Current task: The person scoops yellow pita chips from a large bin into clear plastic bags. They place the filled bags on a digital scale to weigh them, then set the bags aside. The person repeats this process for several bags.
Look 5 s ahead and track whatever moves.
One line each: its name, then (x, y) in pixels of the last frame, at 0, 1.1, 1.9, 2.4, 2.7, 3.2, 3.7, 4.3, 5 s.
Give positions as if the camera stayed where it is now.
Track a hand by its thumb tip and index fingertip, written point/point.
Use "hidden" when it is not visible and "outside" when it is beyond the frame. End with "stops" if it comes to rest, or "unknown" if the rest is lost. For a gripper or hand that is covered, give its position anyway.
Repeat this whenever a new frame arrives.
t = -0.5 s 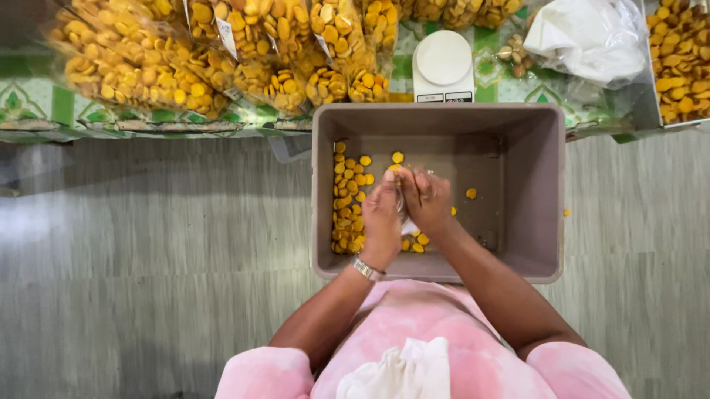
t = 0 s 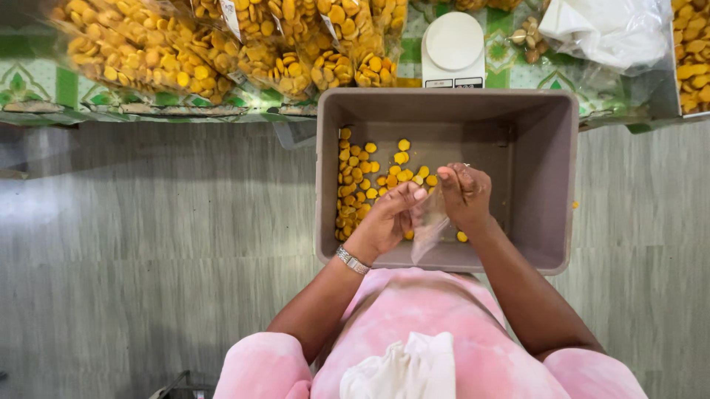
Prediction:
clear plastic bag with white label: (428, 222) (423, 193) (413, 173) (445, 198) (432, 219) (443, 207) (427, 234) (412, 213) (367, 162)
left hand: (418, 192)/(418, 198) (417, 200)/(413, 200) (407, 204)/(416, 166) (414, 190)/(411, 172) (389, 157)/(409, 162) (391, 175)/(405, 163) (391, 180)/(401, 181) (375, 189)/(381, 168) (358, 171)/(359, 153)
right hand: (441, 172)/(445, 176) (432, 190)/(432, 185) (429, 198)/(420, 182) (423, 162)/(400, 162) (401, 218)/(390, 211) (414, 185)/(403, 182) (408, 209)/(395, 201) (429, 217)/(409, 216) (382, 162)/(367, 151)

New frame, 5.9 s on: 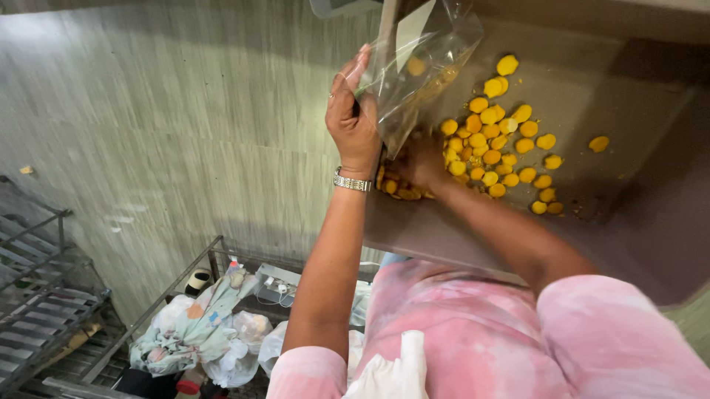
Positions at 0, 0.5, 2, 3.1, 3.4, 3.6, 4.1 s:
clear plastic bag with white label: (419, 71) (422, 69) (415, 107) (421, 104) (434, 111) (427, 124) (424, 122)
handful of yellow pita chips: hidden hidden (452, 150) (421, 85) (425, 100) (421, 114) (423, 115)
left hand: (365, 95)/(367, 55) (373, 89)/(377, 49) (408, 142)/(430, 97) (379, 129)/(391, 71) (395, 134)/(406, 81) (403, 140)/(407, 90) (396, 149)/(408, 98)
right hand: (384, 158)/(394, 147) (387, 158)/(385, 157) (468, 119)/(442, 107) (375, 183)/(376, 166) (378, 189)/(373, 175) (374, 187)/(370, 173) (398, 182)/(393, 176)

